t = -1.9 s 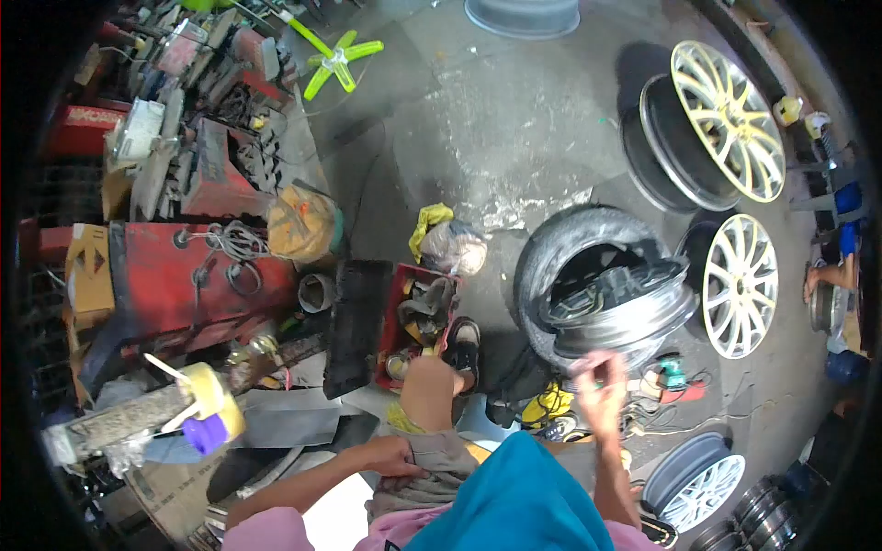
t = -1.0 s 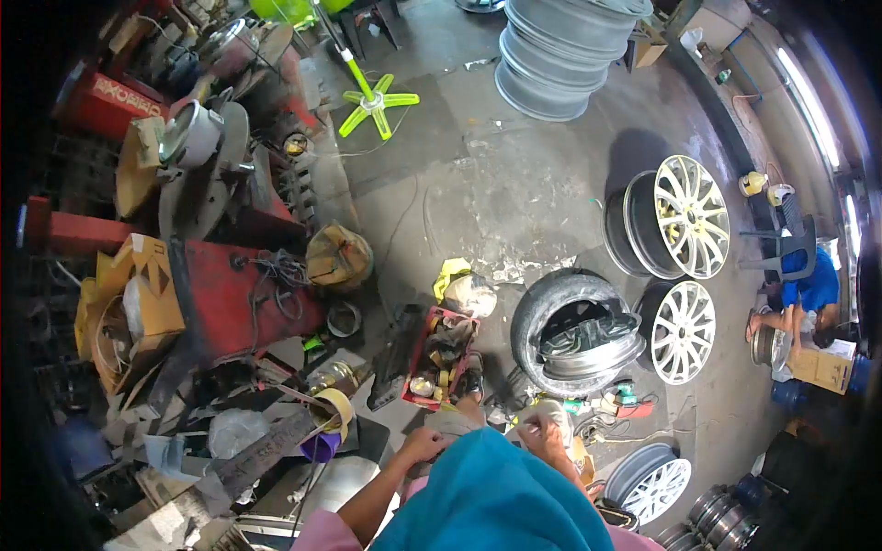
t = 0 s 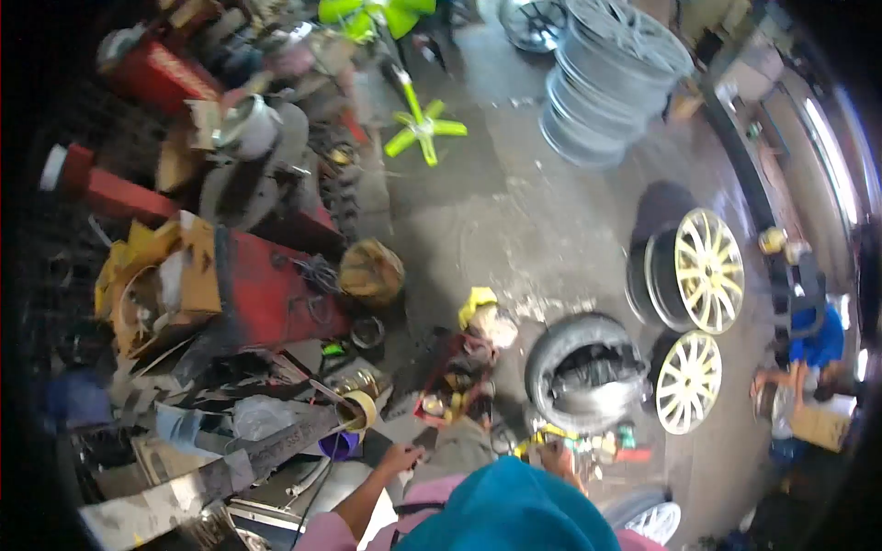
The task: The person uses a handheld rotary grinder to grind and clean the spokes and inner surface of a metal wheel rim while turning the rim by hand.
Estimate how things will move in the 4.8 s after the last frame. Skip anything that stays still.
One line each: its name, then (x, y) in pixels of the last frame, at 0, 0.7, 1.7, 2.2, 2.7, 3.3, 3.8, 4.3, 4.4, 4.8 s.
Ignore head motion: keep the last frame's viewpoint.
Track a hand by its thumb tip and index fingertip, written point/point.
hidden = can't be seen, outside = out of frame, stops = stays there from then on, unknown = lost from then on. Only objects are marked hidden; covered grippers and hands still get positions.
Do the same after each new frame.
left hand: (422, 444)/(418, 453) (428, 433)/(424, 443) (509, 286)/(503, 298) (508, 120)/(511, 131) (499, 12)/(497, 21) outside outside outside outside outside
right hand: (535, 444)/(543, 445) (524, 444)/(532, 440) (619, 229)/(621, 230) (593, 112)/(595, 115) (519, 36)/(522, 39) outside outside (512, 23)/(513, 26) stops

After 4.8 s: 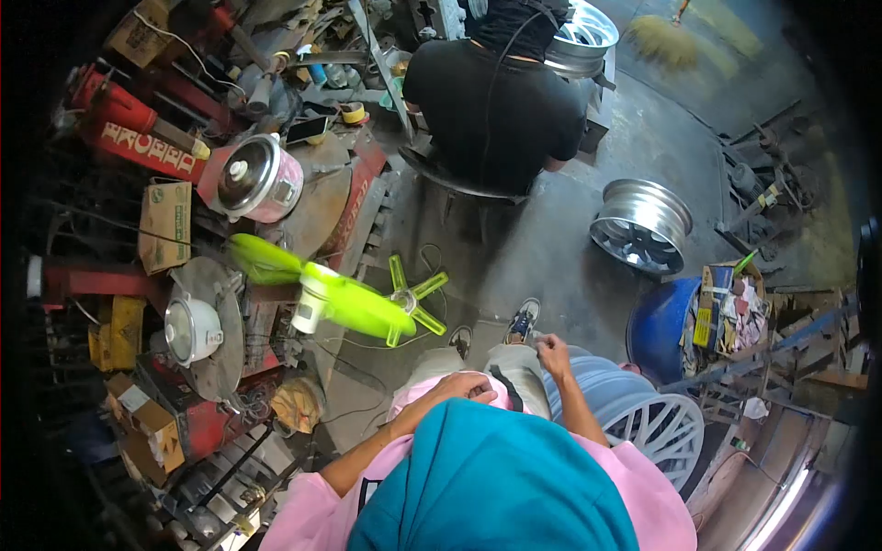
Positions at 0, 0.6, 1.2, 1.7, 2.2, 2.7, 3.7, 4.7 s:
left hand: (495, 395)/(485, 391) (481, 471)/(475, 464) (492, 528)/(495, 517) outside outside outside outside outside
right hand: (539, 340)/(537, 335) (478, 441)/(481, 431) (370, 500)/(369, 495) (327, 504)/(325, 500) outside outside outside outside

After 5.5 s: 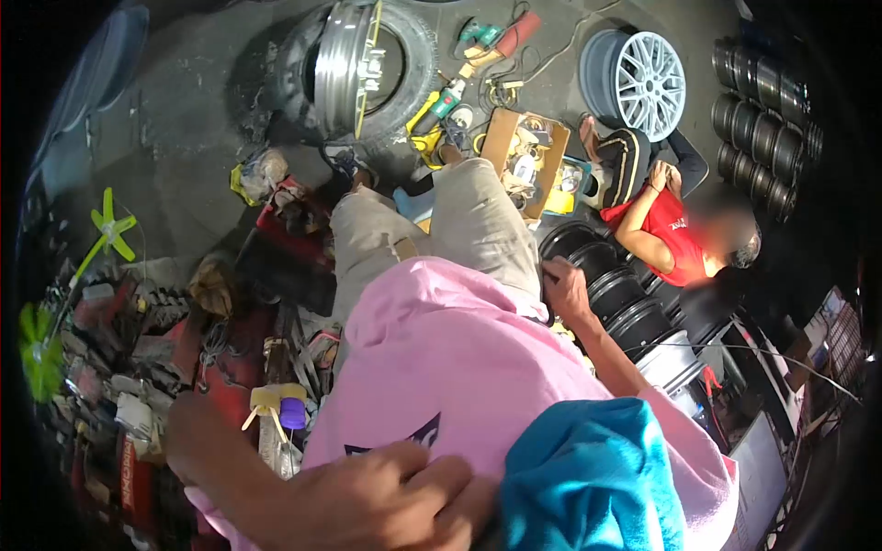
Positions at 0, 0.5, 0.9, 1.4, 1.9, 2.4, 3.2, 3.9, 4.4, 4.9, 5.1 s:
left hand: (427, 544)/(463, 512) (386, 357)/(419, 329) (379, 249)/(382, 242) (350, 264)/(341, 268) (328, 176)/(324, 179) (384, 186)/(392, 176) (471, 322)/(470, 316) (448, 324)/(441, 325) (458, 319)/(453, 319) (436, 338)/(438, 336) (429, 396)/(433, 390)
right hand: (543, 275)/(537, 265) (534, 270)/(526, 263) (544, 237)/(534, 228) (549, 162)/(548, 157) (456, 106)/(459, 103) (459, 59)/(464, 52) (525, 289)/(522, 287) (504, 271)/(501, 272) (506, 291)/(510, 292) (509, 306)/(504, 307) (486, 270)/(480, 266)

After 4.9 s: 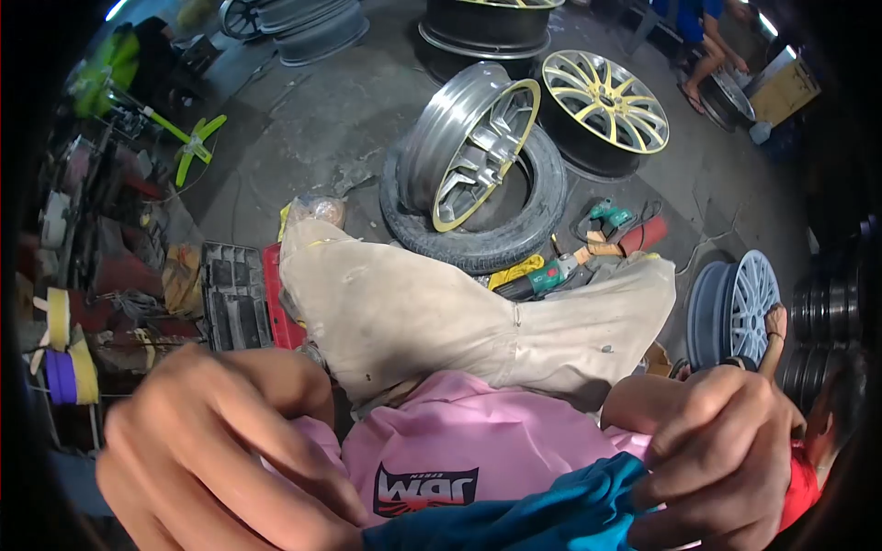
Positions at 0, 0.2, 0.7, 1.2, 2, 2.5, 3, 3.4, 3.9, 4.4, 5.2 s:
green angle grinder: (543, 278) (543, 278) (543, 278) (543, 278) hidden hidden hidden (705, 226) (782, 203) (667, 155) (695, 196)
right hand: outside (631, 424)/(626, 390) unknown

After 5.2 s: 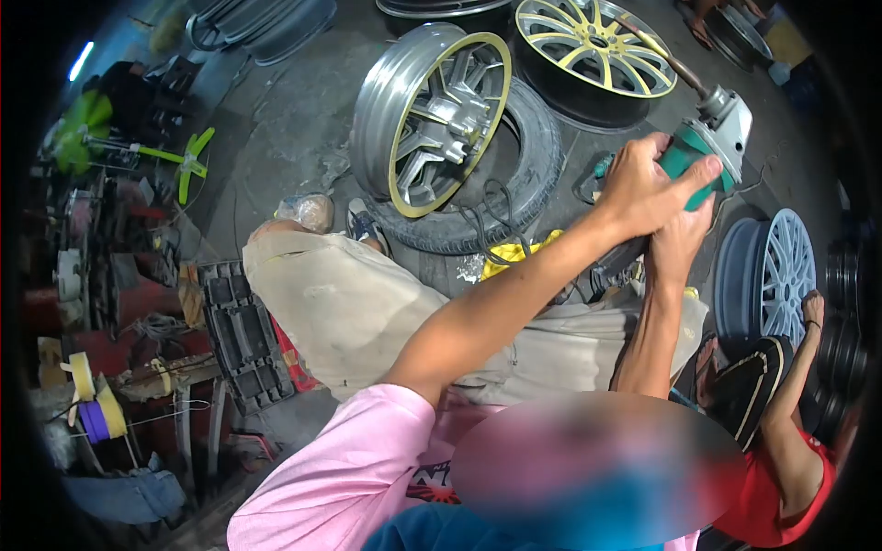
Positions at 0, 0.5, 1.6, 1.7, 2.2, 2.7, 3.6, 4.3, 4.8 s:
green angle grinder: (688, 171) (730, 228) (822, 314) (849, 327) hidden (667, 167) (575, 184) (565, 138) (553, 133)
left hand: (715, 169)/(686, 158) (570, 250)/(550, 234) (512, 231)/(513, 230) (501, 251)/(501, 250) (529, 273)/(521, 258) (420, 105)/(383, 48) (415, 102)/(379, 58) (583, 96)/(590, 110) (565, 90)/(568, 107)
right hand: (650, 166)/(677, 151) (754, 203)/(741, 187) (850, 321)/(849, 266) unknown

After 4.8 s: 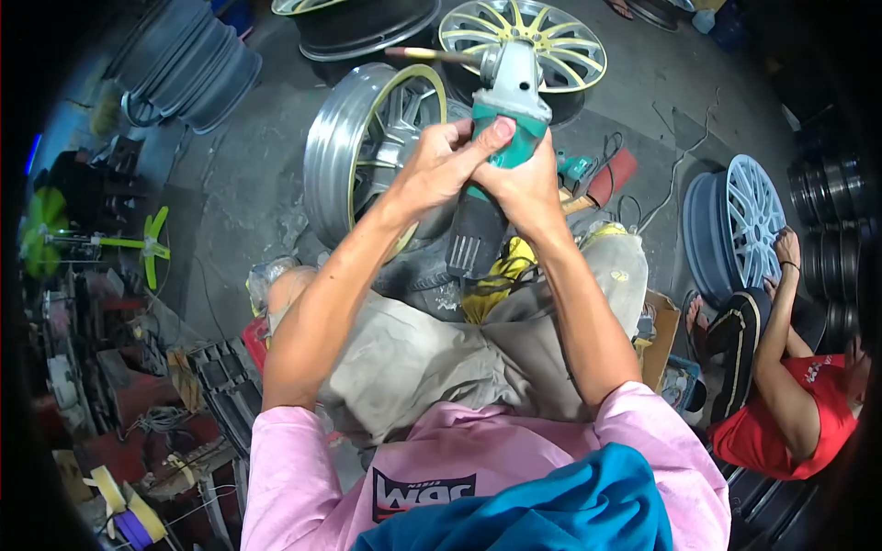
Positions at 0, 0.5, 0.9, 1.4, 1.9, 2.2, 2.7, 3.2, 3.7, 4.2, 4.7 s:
green angle grinder: (499, 154) (417, 67) outside (141, 60) (102, 125) (154, 118) (283, 103) (252, 143) (392, 93) (487, 121) (467, 90)
open cardboard box of supplies: (657, 335) (657, 335) (657, 335) (639, 379) (657, 343) stops
left hand: (506, 125)/(510, 135) (400, 92)/(403, 69) unknown
right hand: (466, 146)/(503, 113) (445, 152)/(525, 71) (611, 225)/(621, 212) (631, 296)/(636, 290) (586, 261)/(586, 270) (613, 241)/(616, 246) (603, 222)/(602, 224) (604, 220)/(610, 220) (644, 233)/(653, 227) (443, 169)/(479, 95) (422, 136)/(465, 83)

